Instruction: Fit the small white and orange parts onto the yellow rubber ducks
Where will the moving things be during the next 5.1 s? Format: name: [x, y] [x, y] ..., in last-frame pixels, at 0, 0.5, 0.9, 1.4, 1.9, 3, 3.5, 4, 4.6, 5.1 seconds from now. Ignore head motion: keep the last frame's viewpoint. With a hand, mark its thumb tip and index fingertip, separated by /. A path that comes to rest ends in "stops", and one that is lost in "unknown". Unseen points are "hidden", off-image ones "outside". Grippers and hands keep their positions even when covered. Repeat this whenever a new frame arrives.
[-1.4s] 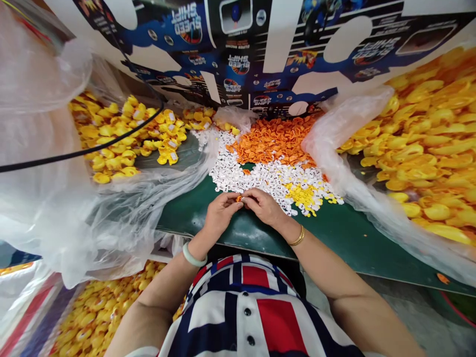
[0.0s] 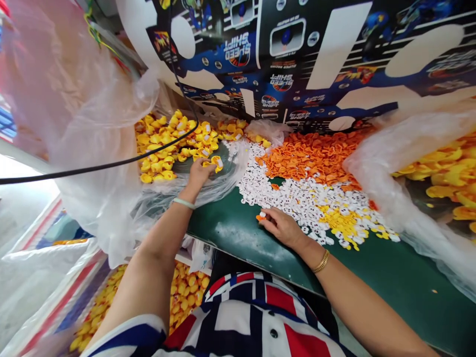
yellow duck body shell: [233, 187] [284, 229] [277, 244] [280, 253] [282, 254] [300, 239] [292, 231] [291, 232] [290, 230] [290, 234]
small orange beak part: [260, 217] [274, 225] [289, 233] [287, 240] [287, 242] hidden hidden hidden hidden hidden
right hand: [261, 220]/[260, 213] [288, 218]/[287, 208] [289, 238]/[286, 226] [287, 246]/[284, 235] [286, 248]/[285, 237] [343, 246]/[340, 243] [343, 256]/[336, 252] [319, 238]/[316, 238] [289, 245]/[283, 240] [296, 253]/[287, 242]

